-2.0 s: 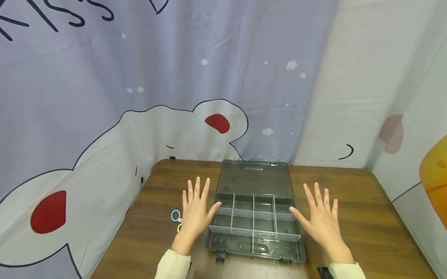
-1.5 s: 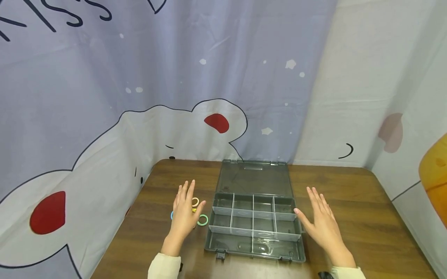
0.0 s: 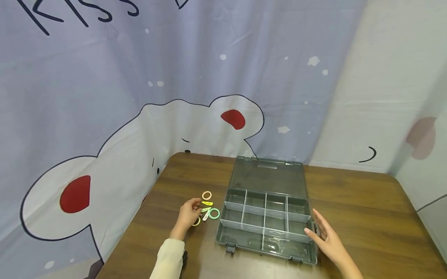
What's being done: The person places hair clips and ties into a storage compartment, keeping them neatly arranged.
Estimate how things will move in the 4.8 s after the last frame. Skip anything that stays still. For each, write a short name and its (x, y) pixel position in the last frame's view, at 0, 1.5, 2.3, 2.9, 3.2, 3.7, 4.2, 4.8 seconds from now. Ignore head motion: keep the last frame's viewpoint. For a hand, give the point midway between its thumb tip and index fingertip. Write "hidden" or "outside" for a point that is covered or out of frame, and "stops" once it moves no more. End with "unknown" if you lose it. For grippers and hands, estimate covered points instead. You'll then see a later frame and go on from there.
light green hair clip: (206, 209) (207, 206) (209, 201) (215, 196) (219, 193) (233, 190) (238, 194) (239, 196)
left hand: (199, 204) (201, 207) (205, 203) (212, 196) (216, 194) (229, 191) (234, 193) (234, 193)

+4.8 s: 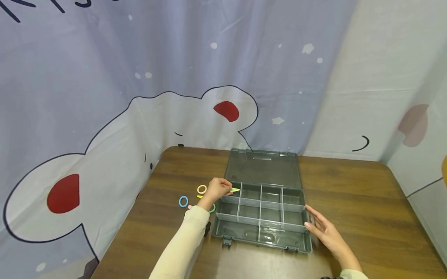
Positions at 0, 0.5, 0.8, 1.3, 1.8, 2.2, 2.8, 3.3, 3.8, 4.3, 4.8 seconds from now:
yellow hair clip: (200, 197) (200, 197) (200, 197) (200, 197) (200, 197) (205, 196) (207, 196) (208, 197) (212, 190) (226, 183) (246, 182)
left hand: (229, 187) (225, 185) (217, 182) (203, 187) (197, 193) (199, 195) (201, 198) (201, 198) (208, 193) (222, 186) (242, 184)

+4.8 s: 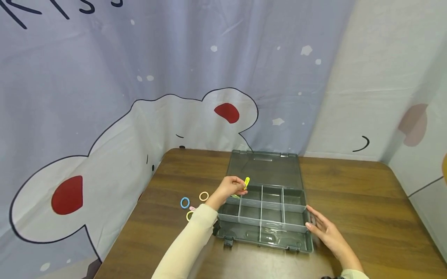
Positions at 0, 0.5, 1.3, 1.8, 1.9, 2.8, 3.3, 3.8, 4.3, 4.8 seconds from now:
yellow hair clip: (247, 182) (255, 187) (258, 193) (255, 199) stops
left hand: (242, 185) (251, 188) (252, 192) (242, 184) (236, 183) (207, 188) (202, 202) (203, 208) (202, 207) (205, 197)

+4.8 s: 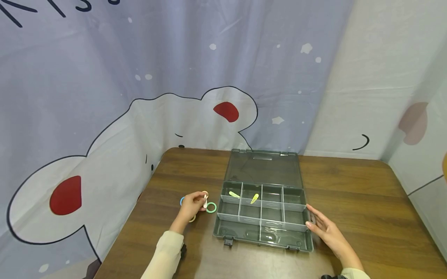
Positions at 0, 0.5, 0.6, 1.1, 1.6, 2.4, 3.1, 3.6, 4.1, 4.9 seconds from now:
white hair clip: (205, 201) (219, 197) (221, 197) (231, 203) (233, 206) (233, 214) stops
left hand: (205, 197) (217, 194) (219, 194) (229, 200) (232, 203) (223, 196) (197, 198) (191, 203) (193, 207) (197, 205)

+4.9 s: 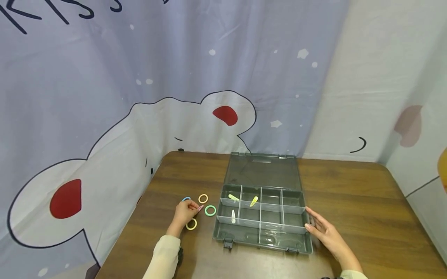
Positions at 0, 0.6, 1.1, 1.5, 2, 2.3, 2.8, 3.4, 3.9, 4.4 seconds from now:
pink hair clip: (199, 209) (209, 201) (228, 196) (240, 199) (253, 207) (256, 210) (256, 216) stops
left hand: (197, 208) (207, 199) (226, 194) (238, 198) (251, 206) (253, 209) (253, 209) (235, 199) (210, 195) (203, 203)

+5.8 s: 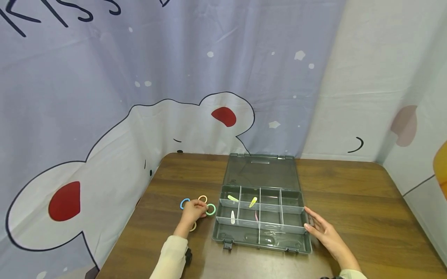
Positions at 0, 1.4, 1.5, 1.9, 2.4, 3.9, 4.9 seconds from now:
mint green hair tie: (210, 209) (225, 215) (226, 218) (229, 225) (231, 229) (227, 232) (227, 232)
left hand: (205, 206) (220, 211) (221, 214) (223, 221) (224, 224) (199, 212) (184, 223)

